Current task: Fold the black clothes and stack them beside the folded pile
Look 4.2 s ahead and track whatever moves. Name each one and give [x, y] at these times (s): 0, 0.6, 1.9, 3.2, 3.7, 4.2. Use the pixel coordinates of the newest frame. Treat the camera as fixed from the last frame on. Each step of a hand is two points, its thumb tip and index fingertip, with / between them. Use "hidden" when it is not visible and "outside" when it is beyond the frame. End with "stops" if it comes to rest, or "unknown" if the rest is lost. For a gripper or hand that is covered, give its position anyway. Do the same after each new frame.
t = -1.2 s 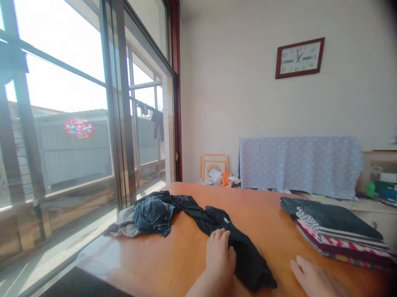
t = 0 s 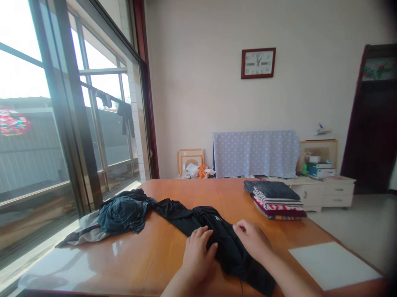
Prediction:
black T-shirt: [217, 236] [215, 238] [208, 239] [208, 248] [198, 248] [199, 246]
left hand: [215, 246]/[215, 235] [209, 246]/[208, 256] [213, 256]/[207, 248] [190, 224]/[209, 226] unknown
right hand: [237, 227]/[238, 233] [239, 227]/[237, 230] [234, 240]/[231, 234] [222, 253]/[223, 229] [228, 240]/[225, 234] [215, 243]/[212, 245]

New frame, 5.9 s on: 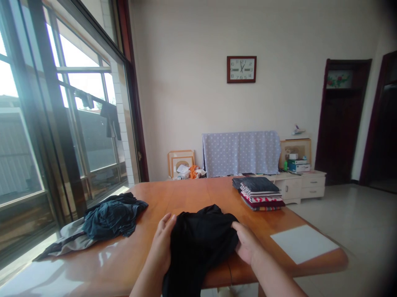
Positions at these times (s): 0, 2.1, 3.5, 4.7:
black T-shirt: [198, 244] [205, 252] [206, 254] [209, 252]
left hand: [178, 217]/[177, 213] [179, 223]/[184, 220] [195, 231]/[193, 228] unknown
right hand: [227, 223]/[221, 219] [236, 210]/[233, 215] [220, 233]/[223, 233] [233, 216]/[235, 212]

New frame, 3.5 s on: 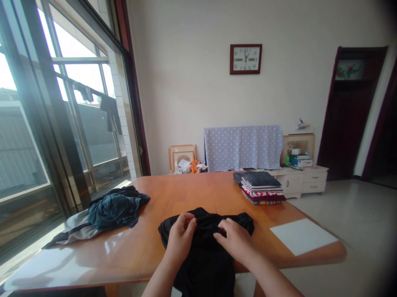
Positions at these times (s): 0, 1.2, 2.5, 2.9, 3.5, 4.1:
black T-shirt: [206, 246] [209, 243] [208, 253] [194, 246] [194, 235] [204, 235]
right hand: [220, 226]/[223, 226] [233, 210]/[235, 206] [222, 214]/[214, 219] [226, 214]/[225, 211] [229, 193]/[230, 190] [221, 218]/[223, 229]

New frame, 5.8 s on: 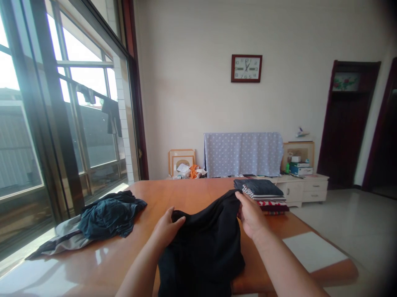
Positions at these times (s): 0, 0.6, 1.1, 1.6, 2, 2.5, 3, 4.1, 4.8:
black T-shirt: [203, 246] [202, 259] [198, 258] [192, 260] [194, 253] [199, 253] [200, 261] [199, 264] [208, 263]
left hand: [185, 215]/[175, 206] [180, 227]/[184, 226] [168, 233]/[178, 227] [179, 227]/[185, 222] [183, 224]/[186, 214] [189, 223]/[199, 217] [181, 223]/[194, 223] [181, 220]/[196, 221] [182, 227]/[179, 222]
right hand: [235, 193]/[233, 194] [225, 221]/[223, 217] [229, 223]/[224, 222] [207, 240]/[202, 246] [207, 259]/[207, 238] [209, 254]/[207, 250] [219, 235]/[213, 228] [212, 243]/[212, 218] [259, 225]/[262, 223]

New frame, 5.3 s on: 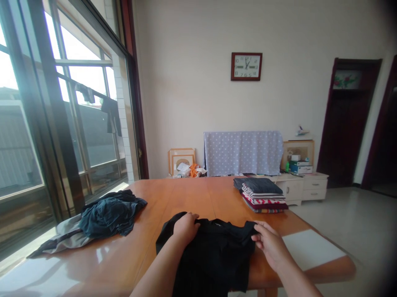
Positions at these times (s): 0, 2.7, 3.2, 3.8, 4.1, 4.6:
black T-shirt: [212, 256] [214, 242] [211, 237] [204, 218] [199, 224] [200, 227]
left hand: [198, 218]/[197, 216] [204, 220]/[208, 206] [201, 205]/[204, 204] [164, 167]/[166, 158] [153, 181]/[157, 165] [145, 205]/[153, 215]
right hand: [253, 226]/[254, 223] [232, 243]/[229, 246] [235, 227]/[237, 237] [231, 172]/[232, 164] [235, 181]/[232, 170] [240, 195]/[235, 192]

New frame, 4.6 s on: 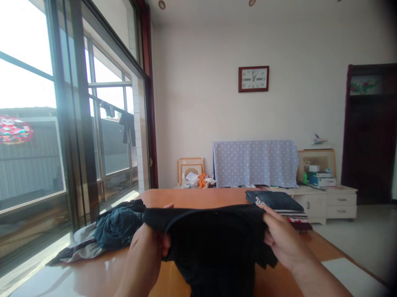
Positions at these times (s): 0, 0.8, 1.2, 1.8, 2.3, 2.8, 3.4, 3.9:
black T-shirt: [215, 246] [200, 223] [203, 234] [215, 241] [215, 239] [222, 237] [204, 239] [203, 244]
left hand: [161, 219]/[168, 230] [181, 193]/[173, 183] [174, 225]/[170, 229] [178, 240]/[178, 242] [192, 266]/[198, 257] [188, 236]/[188, 232] [141, 239]/[141, 230] [161, 228]/[160, 237]
right hand: [257, 212]/[251, 208] [231, 200]/[230, 197] [224, 228]/[226, 226] [253, 232]/[251, 224] [234, 262]/[231, 259] [245, 237]/[242, 237] [269, 234]/[264, 228] [254, 234]/[249, 236]

